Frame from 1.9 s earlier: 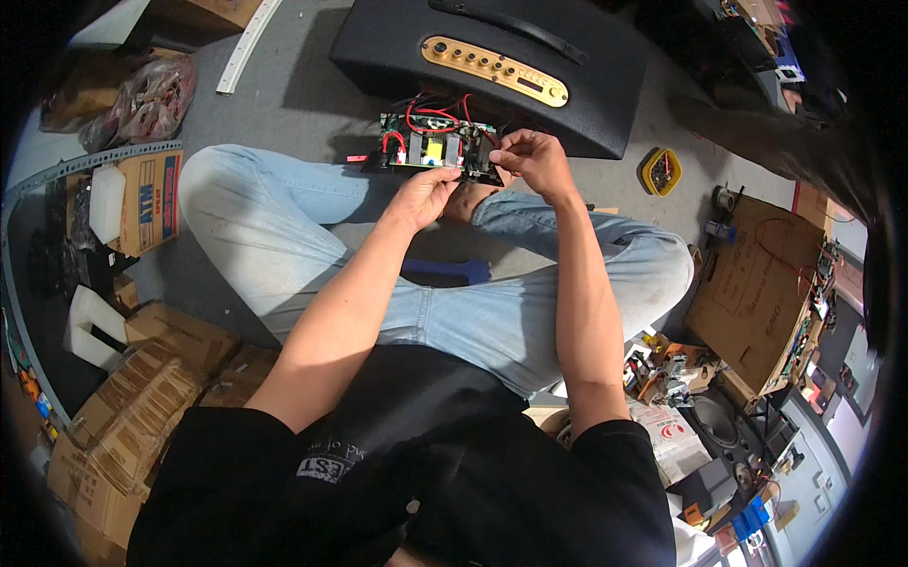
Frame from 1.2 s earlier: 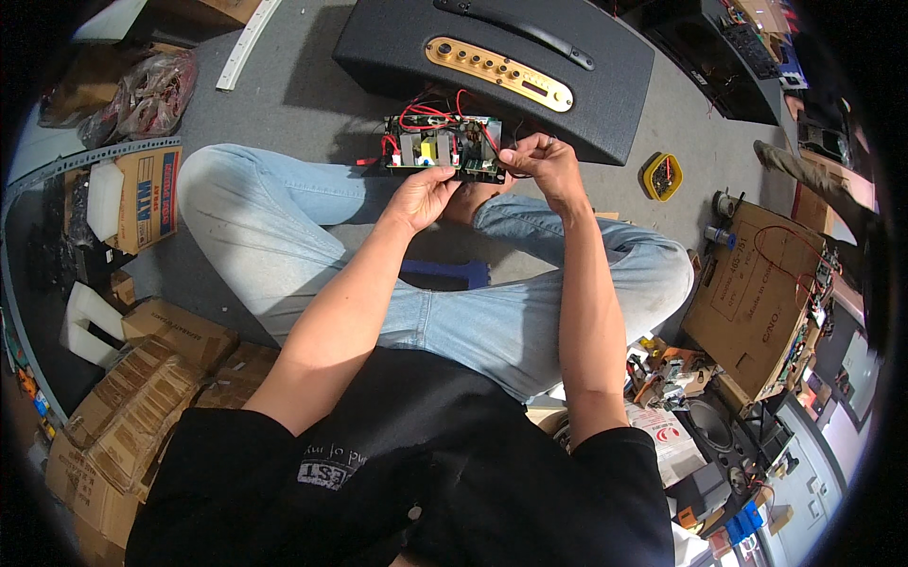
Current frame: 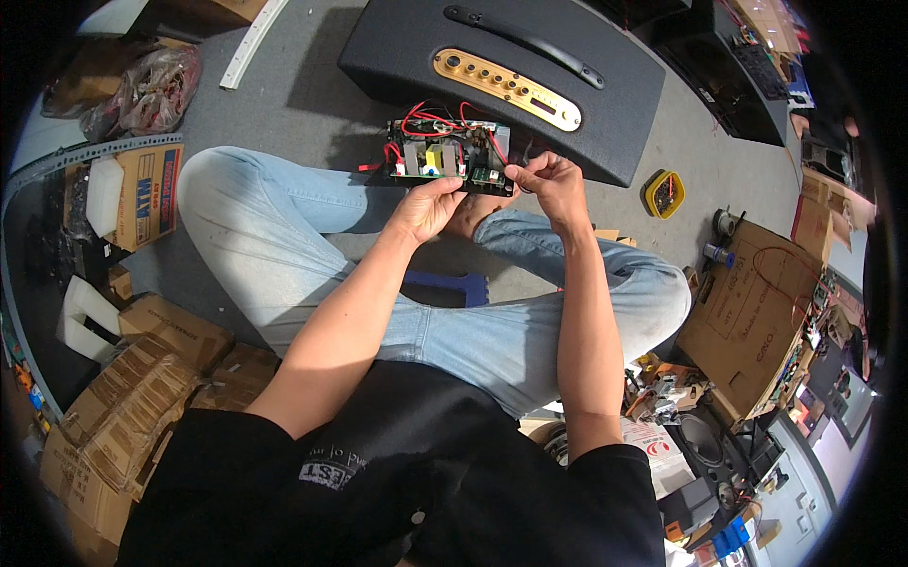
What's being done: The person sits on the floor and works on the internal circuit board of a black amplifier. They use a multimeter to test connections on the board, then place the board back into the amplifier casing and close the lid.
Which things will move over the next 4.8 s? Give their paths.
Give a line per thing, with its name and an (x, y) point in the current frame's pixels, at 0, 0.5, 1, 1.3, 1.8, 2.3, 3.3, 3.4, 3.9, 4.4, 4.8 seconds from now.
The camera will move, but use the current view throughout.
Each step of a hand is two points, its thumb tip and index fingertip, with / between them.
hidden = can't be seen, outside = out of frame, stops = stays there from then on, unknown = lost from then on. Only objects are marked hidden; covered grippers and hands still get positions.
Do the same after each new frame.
left hand: (456, 180)/(458, 154) (460, 180)/(463, 155) (459, 175)/(465, 161) (455, 169)/(469, 157) (453, 171)/(467, 163) (457, 177)/(468, 169) (463, 189)/(472, 176) (464, 189)/(472, 173) (465, 190)/(466, 161) (463, 190)/(474, 167) (466, 183)/(476, 165)
right hand: (507, 169)/(524, 175) (508, 168)/(528, 174) (515, 181)/(501, 169) (509, 181)/(496, 167) (508, 192)/(500, 178) (512, 204)/(502, 188) (511, 220)/(501, 206) (512, 216)/(502, 201) (522, 199)/(513, 182) stops

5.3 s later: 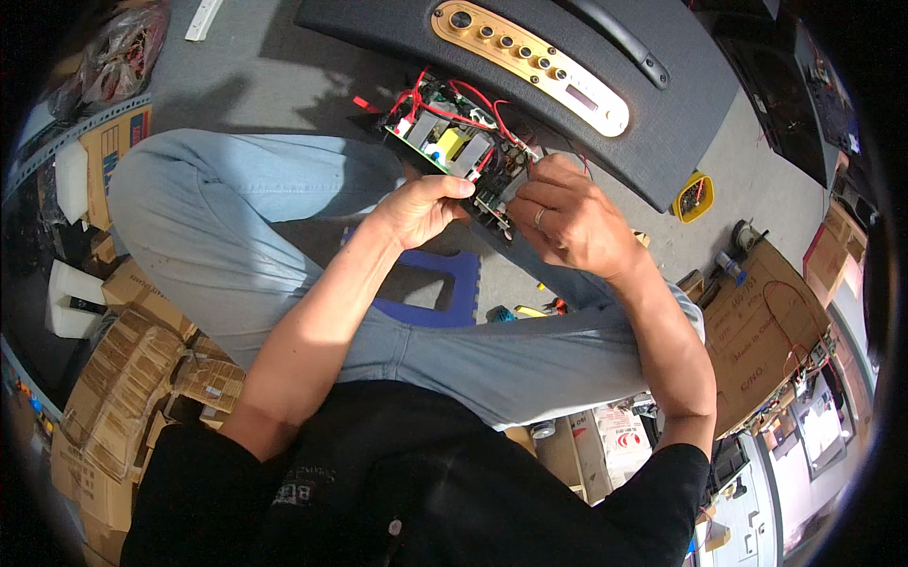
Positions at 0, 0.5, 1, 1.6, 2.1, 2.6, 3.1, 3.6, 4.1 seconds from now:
circuit board with black back panel and red wires: (457, 149) (455, 140) (458, 143) (439, 137) (452, 135) (459, 133) (460, 134) (459, 121) (452, 126)
left hand: (471, 182)/(480, 155) (469, 176)/(482, 144) (480, 182)/(483, 151) (470, 165)/(460, 144) (474, 150)/(472, 140) (477, 147)/(474, 144) (481, 143)/(486, 147) (489, 145)/(497, 151) (499, 161)/(500, 145)
right hand: (529, 230)/(521, 211) (542, 211)/(530, 189) (537, 221)/(529, 202) (580, 182)/(588, 185) (564, 151)/(560, 147) (552, 151)/(564, 129) (540, 130)/(555, 133) (560, 94)/(569, 94) (533, 132)/(554, 123)

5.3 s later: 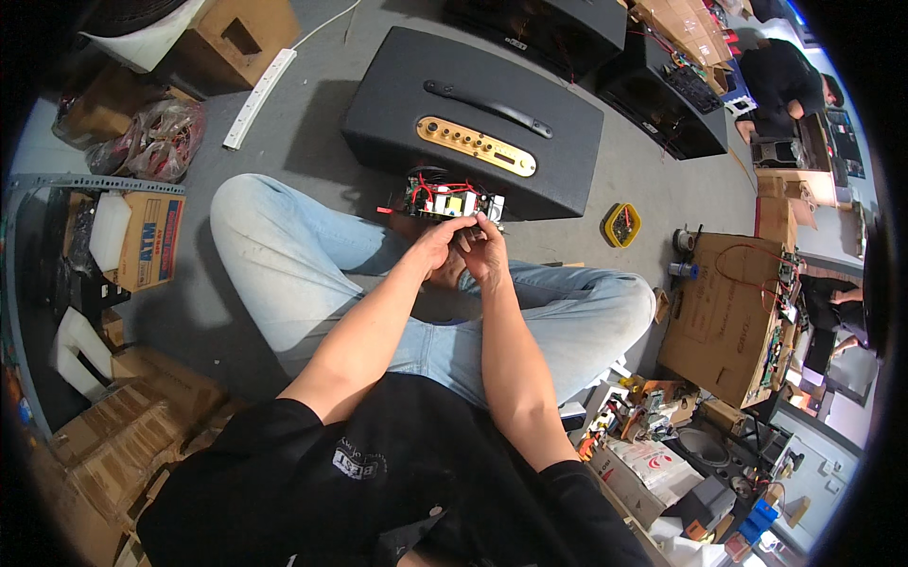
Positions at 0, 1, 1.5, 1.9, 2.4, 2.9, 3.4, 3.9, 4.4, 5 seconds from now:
left hand: (473, 219)/(476, 218) (400, 170)/(405, 168) (411, 176)/(418, 167) (409, 175)/(406, 171) (417, 165)/(417, 175) (457, 212)/(449, 175) (462, 204)/(446, 176) (475, 222)/(478, 191) (471, 217)/(476, 189) (452, 220)/(463, 198)

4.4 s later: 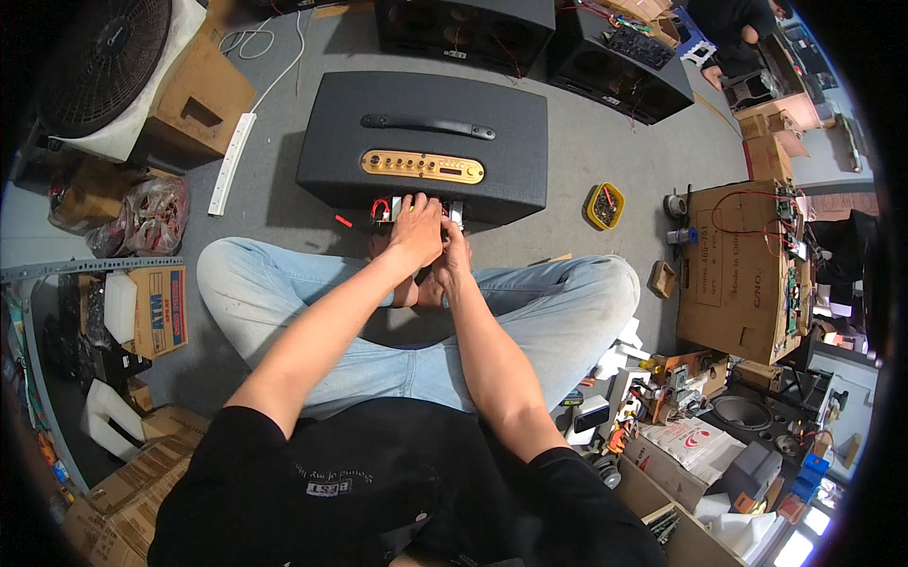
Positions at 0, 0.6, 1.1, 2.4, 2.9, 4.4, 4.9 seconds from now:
left hand: (436, 234)/(435, 205) (414, 241)/(419, 218) (357, 221)/(350, 213) (376, 205)/(375, 196) (354, 210)/(342, 208) (400, 217)/(404, 212) (401, 215)/(399, 208)
right hand: (444, 219)/(439, 218) (453, 214)/(445, 226) (461, 212)/(449, 222) (461, 219)/(449, 221) (462, 214)/(449, 218) (446, 208)/(456, 202) (463, 204)/(468, 206)

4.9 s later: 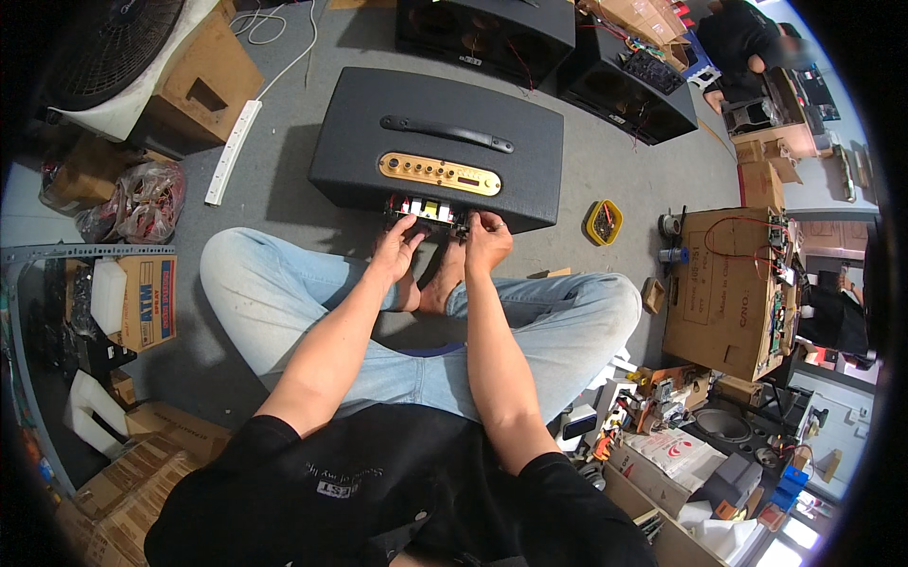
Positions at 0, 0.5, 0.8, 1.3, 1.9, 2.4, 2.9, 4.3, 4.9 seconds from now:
left hand: (412, 220)/(409, 213) (410, 226)/(412, 219) (408, 232)/(414, 227) (407, 237)/(413, 235) (407, 233)/(414, 231) (412, 226)/(411, 217) (411, 220)/(410, 214) (411, 209)/(410, 206) (416, 199)/(414, 203)
right hand: (474, 214)/(478, 216) (456, 215)/(462, 213) (419, 234)/(422, 210) (429, 234)/(430, 205) (417, 223)/(425, 200) (429, 222)/(428, 209) (478, 234)/(485, 221) (480, 228)/(485, 221) (474, 225)/(482, 220)

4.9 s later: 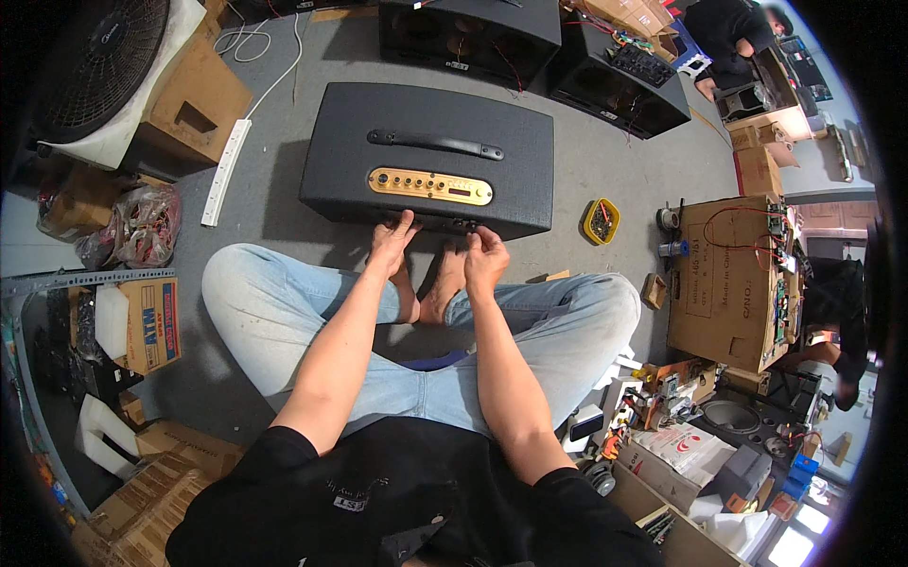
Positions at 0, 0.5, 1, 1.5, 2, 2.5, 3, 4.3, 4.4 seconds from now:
circuit board with black back panel and red wires: (430, 223) (432, 221) (421, 207) (428, 225) (422, 253) (429, 269) (433, 202) (443, 135) (442, 141)
black amplifier with gold control panel: (428, 162) (428, 162) (428, 162) (436, 166) (431, 172) (438, 189) (439, 172) (439, 159) (439, 164)
left hand: (410, 211)/(409, 215) (394, 216)/(360, 214) (353, 185)/(288, 175) (312, 148)/(316, 156) (302, 148)/(325, 151) (309, 150)/(291, 145) (365, 103)/(357, 106) (401, 120)/(396, 82) (400, 129)/(401, 84)
right hand: (469, 234)/(477, 228) (462, 233)/(474, 221) (513, 226)/(548, 232) (562, 190)/(576, 193) (553, 183)/(571, 180) (550, 191)/(548, 195) (552, 136)/(551, 133) (515, 147)/(513, 100) (513, 153)/(513, 104)

